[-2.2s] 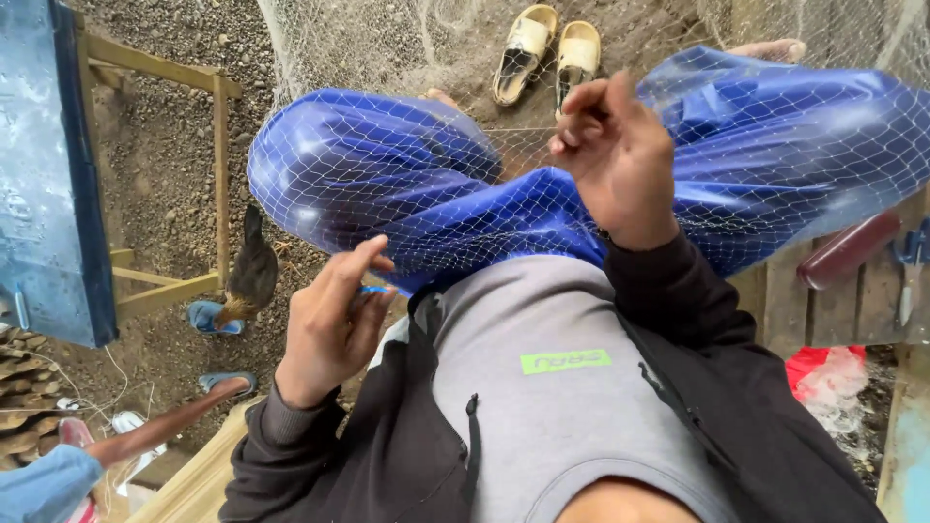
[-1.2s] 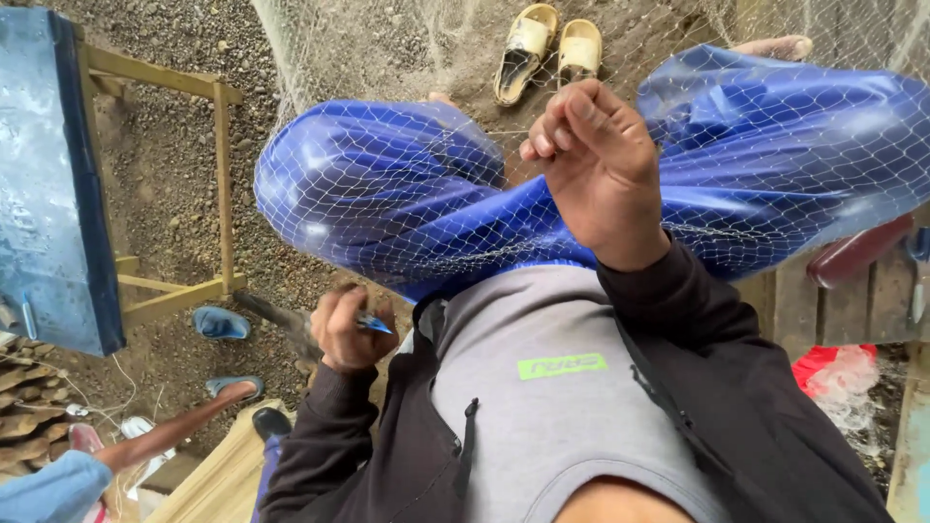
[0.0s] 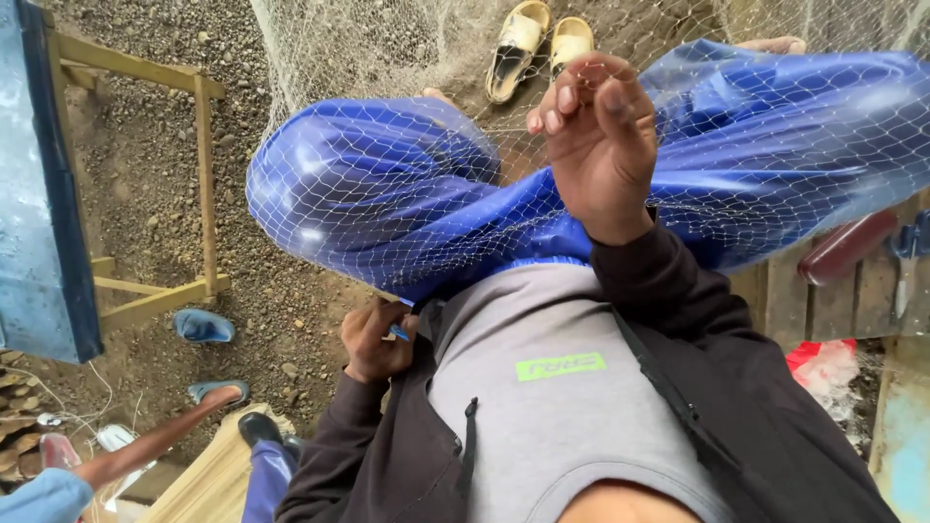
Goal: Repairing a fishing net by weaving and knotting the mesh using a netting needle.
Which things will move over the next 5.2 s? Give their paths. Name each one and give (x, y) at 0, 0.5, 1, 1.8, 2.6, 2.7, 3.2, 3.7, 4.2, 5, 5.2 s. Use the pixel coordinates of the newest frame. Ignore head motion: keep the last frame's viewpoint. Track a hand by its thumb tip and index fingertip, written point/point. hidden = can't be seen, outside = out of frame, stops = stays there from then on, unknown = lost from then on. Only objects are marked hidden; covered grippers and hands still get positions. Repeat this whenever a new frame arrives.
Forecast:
blue netting needle: (397, 333) (408, 337) (389, 317) (362, 304) (320, 308) (393, 326) (538, 142) (580, 159) (536, 352) (426, 419) (390, 441)
white mesh fishing net: (552, 157) (570, 153) (563, 153) (542, 163) (543, 158) (546, 158) (565, 159) (559, 161) (563, 159) (578, 158) (580, 157)
left hand: (412, 316)/(409, 312) (428, 316)/(426, 315) (411, 306)/(407, 322) (391, 295)/(388, 312) (322, 314)/(338, 300) (376, 308)/(392, 286) (523, 152)/(545, 117) (586, 162)/(586, 129) (558, 318)/(533, 304) (560, 169)/(562, 163) (578, 248)/(585, 232)
right hand: (604, 94)/(583, 75) (599, 97)/(594, 100) (618, 157)/(610, 157) (560, 155)/(559, 153) (559, 149)/(564, 157) (570, 147)/(574, 159) (592, 156)/(600, 170) (572, 151)/(588, 166) (566, 114)/(584, 134) (584, 116)/(598, 133) (588, 115)/(608, 133)

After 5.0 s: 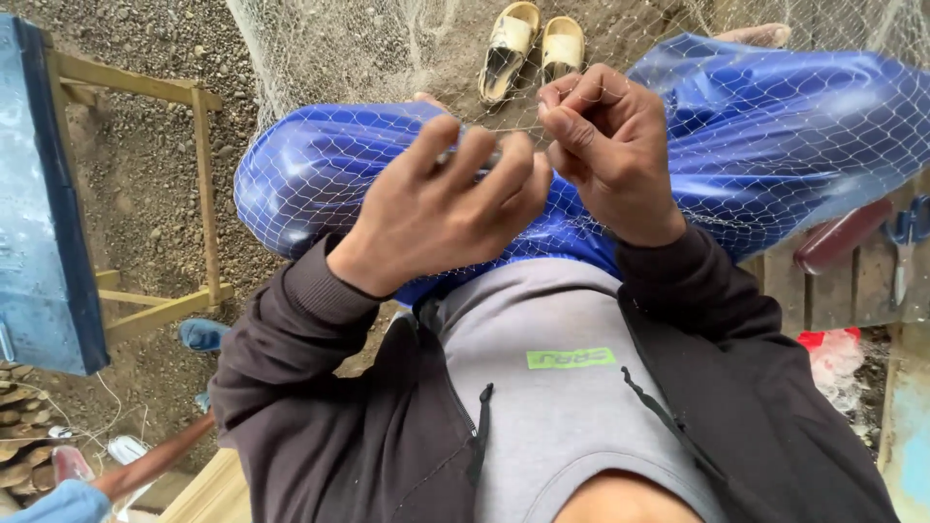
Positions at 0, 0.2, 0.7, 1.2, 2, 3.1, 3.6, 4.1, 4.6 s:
blue netting needle: (401, 415) (364, 438) (246, 508) (330, 316) (358, 316) (368, 312) (353, 309) (481, 246) (517, 145)
white mesh fishing net: (549, 154) (550, 153) (534, 157) (523, 155) (503, 163) (491, 168) (504, 163) (530, 159) (538, 157)
left hand: (527, 165)/(530, 159) (550, 242)/(557, 226) (208, 462)/(254, 474) (354, 322)/(367, 325) (390, 313)/(366, 335) (399, 310)/(371, 330) (380, 304)/(380, 317) (468, 252)/(475, 216) (487, 162)/(501, 126)
right hand: (551, 112)/(567, 129) (555, 112)/(576, 128) (532, 127)/(549, 139) (543, 158)/(550, 159) (516, 179)/(517, 176) (525, 167)/(516, 181) (539, 156)/(536, 172) (566, 148)/(559, 172) (586, 145)/(576, 175)

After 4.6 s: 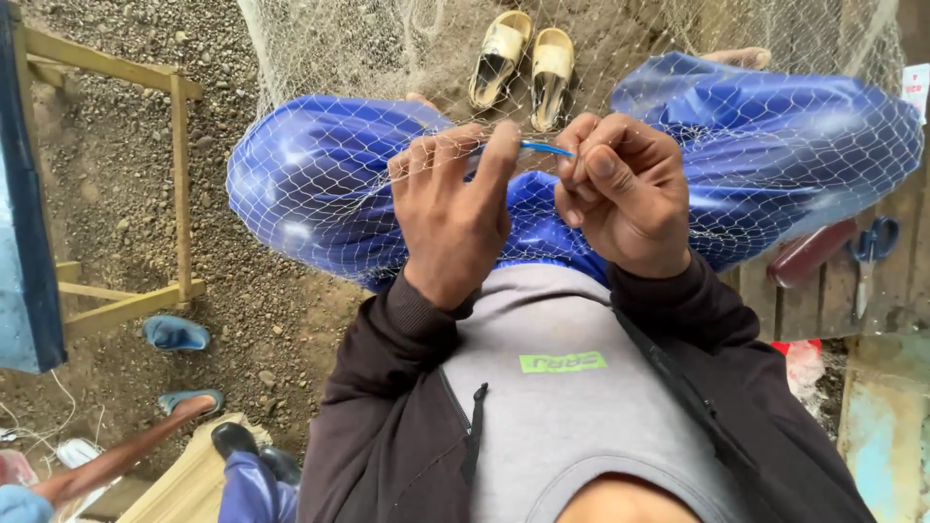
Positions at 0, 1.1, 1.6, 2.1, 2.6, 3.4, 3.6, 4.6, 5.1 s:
blue netting needle: (529, 147) (602, 196) (615, 187) (580, 349) (489, 348) (380, 346) (187, 354) (455, 313) (431, 324)
white mesh fishing net: (549, 160) (565, 164) (627, 156) (565, 166) (575, 167) (543, 170) (546, 167) (527, 180) (504, 184)
left hand: (499, 162)/(513, 127) (600, 248)/(603, 250) (630, 175)/(628, 157) (608, 352)/(590, 345) (538, 213)/(532, 212) (365, 351)/(367, 350) (203, 269)/(182, 251) (445, 281)/(472, 244) (421, 286)/(448, 252)
right hand: (597, 150)/(584, 179) (624, 196)/(631, 206) (598, 168)/(566, 159) (579, 147)/(583, 174) (588, 140)/(579, 168) (562, 129)/(560, 152) (559, 132)/(553, 153) (527, 179)/(521, 202) (533, 189)/(530, 210)

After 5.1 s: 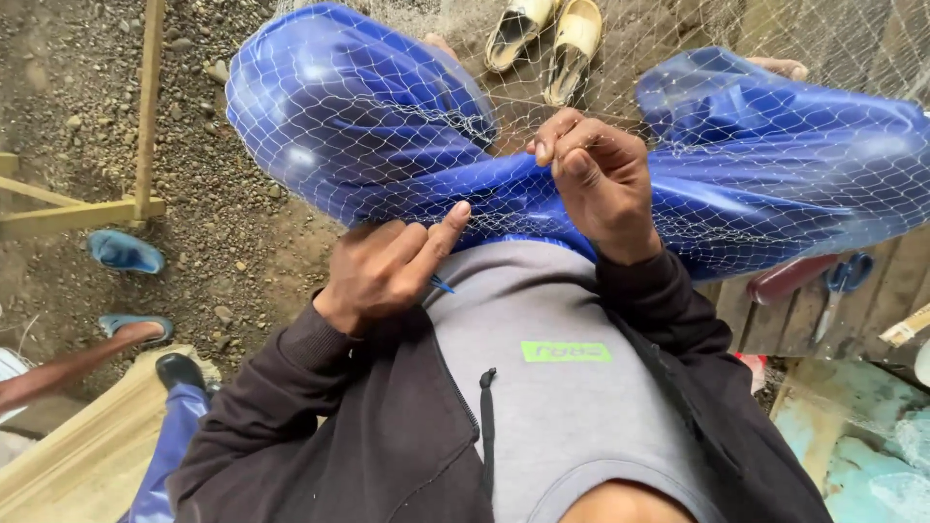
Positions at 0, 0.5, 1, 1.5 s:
blue netting needle: (437, 283) (436, 282) (435, 281) (449, 269)
left hand: (433, 240)/(468, 208) (429, 236)/(466, 213) (429, 239)/(468, 208) (437, 221)/(470, 199)
right hand: (577, 155)/(563, 179) (581, 163)/(566, 185) (597, 146)/(576, 162) (573, 147)/(558, 157)

